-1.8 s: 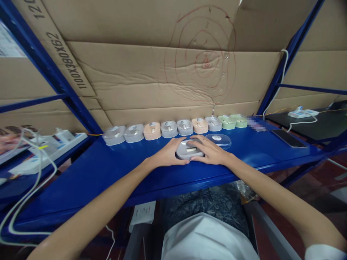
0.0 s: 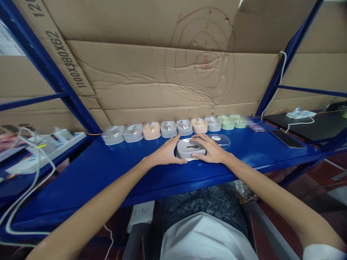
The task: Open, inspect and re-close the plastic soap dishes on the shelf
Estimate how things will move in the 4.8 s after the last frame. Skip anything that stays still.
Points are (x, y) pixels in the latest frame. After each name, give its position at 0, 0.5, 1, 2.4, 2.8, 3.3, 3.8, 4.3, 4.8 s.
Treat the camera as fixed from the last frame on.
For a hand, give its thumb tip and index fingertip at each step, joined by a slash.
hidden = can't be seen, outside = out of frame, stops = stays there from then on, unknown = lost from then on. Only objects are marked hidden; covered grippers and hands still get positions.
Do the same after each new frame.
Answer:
clear lid of gray soap dish: (218, 140) (218, 140) (218, 140) (218, 140) (217, 138) (192, 143) (189, 146) stops
left hand: (188, 163)/(184, 133) (188, 163)/(185, 135) (187, 163)/(184, 135) (188, 162)/(188, 142) (188, 161)/(187, 140) (190, 161)/(187, 137) stops
right hand: (191, 157)/(188, 142) (191, 158)/(189, 144) (190, 159)/(188, 145) (200, 146)/(197, 134) (214, 145)/(210, 135) (190, 151)/(186, 138) (190, 154)/(185, 141) (189, 155)/(185, 142) (191, 160)/(185, 142)

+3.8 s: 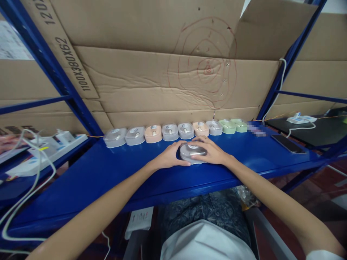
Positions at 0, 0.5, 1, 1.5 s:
right hand: (191, 159)/(187, 145) (191, 159)/(187, 145) (193, 164)/(186, 146) (192, 167)/(186, 144)

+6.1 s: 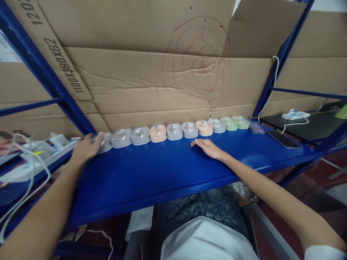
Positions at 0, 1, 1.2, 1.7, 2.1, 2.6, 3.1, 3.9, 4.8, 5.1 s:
gray slotted soap dish tray: (104, 143) (100, 141) (95, 142) (93, 143) hidden hidden hidden hidden hidden hidden
clear lid of gray soap dish: (104, 139) (100, 137) (95, 140) (93, 140) hidden hidden hidden hidden hidden hidden
green slotted soap dish tray: (242, 123) (242, 123) (242, 123) (242, 123) (242, 123) (242, 123) (242, 124) (241, 125) (247, 130) (248, 134)
clear lid of green soap dish: (241, 120) (241, 120) (241, 120) (241, 120) (241, 120) (241, 120) (241, 120) (241, 121) (247, 126) (247, 131)
left hand: (100, 135)/(89, 137) (121, 140)/(111, 131) (127, 143)/(117, 132) (125, 142)/(117, 131) (125, 143)/(115, 133) stops
right hand: (194, 139)/(190, 147) (217, 132)/(219, 118) (199, 140)/(197, 125) (193, 137)/(192, 126) (202, 132)/(198, 125) (212, 133)/(210, 124) (225, 121)/(229, 114) (237, 131)/(241, 123) (244, 132)/(247, 128) (242, 137)/(250, 132)

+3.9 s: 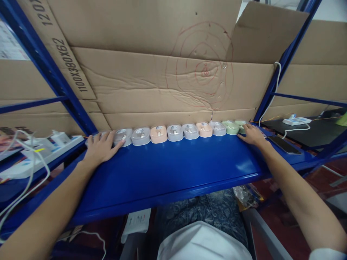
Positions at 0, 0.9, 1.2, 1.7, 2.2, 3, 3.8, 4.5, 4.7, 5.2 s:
green slotted soap dish tray: (242, 129) (248, 134) (249, 138) (215, 148) (181, 148) (181, 150) (179, 150) (181, 144) (179, 143) (180, 146)
clear lid of green soap dish: (242, 125) (248, 130) (249, 135) (215, 146) (181, 147) (181, 147) (180, 148) (181, 143) (195, 135) (211, 143)
left hand: (123, 142)/(114, 131) (123, 141)/(114, 132) (123, 142)/(115, 132) (137, 133)/(133, 124) (187, 157)/(186, 140) (183, 168)/(180, 136) (183, 165)/(182, 143) (183, 162)/(180, 136) (182, 161)/(177, 134) (182, 161)/(177, 143)
right hand: (238, 135)/(242, 127) (245, 136)/(248, 132) (243, 141)/(251, 136) (217, 154)/(215, 139) (184, 161)/(172, 143) (189, 167)/(179, 143) (188, 160)/(180, 143) (185, 157)/(180, 140) (194, 147)/(192, 132) (211, 150)/(212, 139)

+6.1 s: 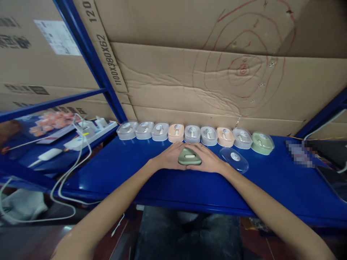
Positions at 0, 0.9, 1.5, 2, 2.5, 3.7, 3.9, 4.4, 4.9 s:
green slotted soap dish tray: (190, 157) (191, 156) (191, 154) (192, 154) (191, 153) (188, 168) stops
left hand: (191, 170)/(195, 149) (188, 169)/(195, 146) (190, 168)/(193, 142) (189, 167)/(193, 143) (190, 167)/(191, 138) (181, 158)/(185, 139) stops
right hand: (188, 169)/(184, 146) (189, 167)/(187, 154) (191, 163)/(188, 153) (191, 165)/(188, 154) (191, 165)/(188, 151) (189, 180)/(185, 158) (188, 184)/(183, 160) (189, 186)/(183, 155) (190, 184)/(183, 155)

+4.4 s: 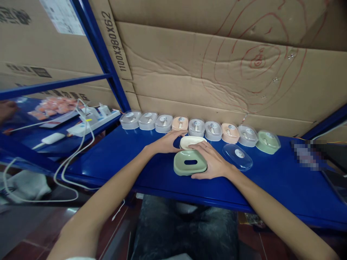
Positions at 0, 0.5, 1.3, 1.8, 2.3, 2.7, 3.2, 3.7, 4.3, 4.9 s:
green slotted soap dish tray: (190, 163) (190, 163) (198, 146) (197, 148) (197, 147) (197, 148) stops
white base of green soap dish: (191, 142) (192, 143) (192, 154) (192, 155) hidden hidden hidden hidden hidden hidden
clear lid of green soap dish: (238, 157) (238, 157) (238, 157) (238, 157) (238, 157) (238, 157) (238, 157) (235, 155) (200, 145) (198, 148)
left hand: (186, 151)/(189, 133) (187, 151)/(189, 133) (188, 158)/(193, 131) (188, 159)/(193, 133) (189, 159)/(194, 137) (190, 159)/(193, 141) stops
right hand: (192, 179)/(187, 148) (192, 177)/(187, 148) (198, 156)/(198, 143) (197, 157)/(196, 144) (196, 158)/(195, 143) (196, 158)/(194, 144) (198, 157)/(197, 140) (227, 162)/(228, 146) (197, 156)/(193, 140) (195, 159)/(191, 145)

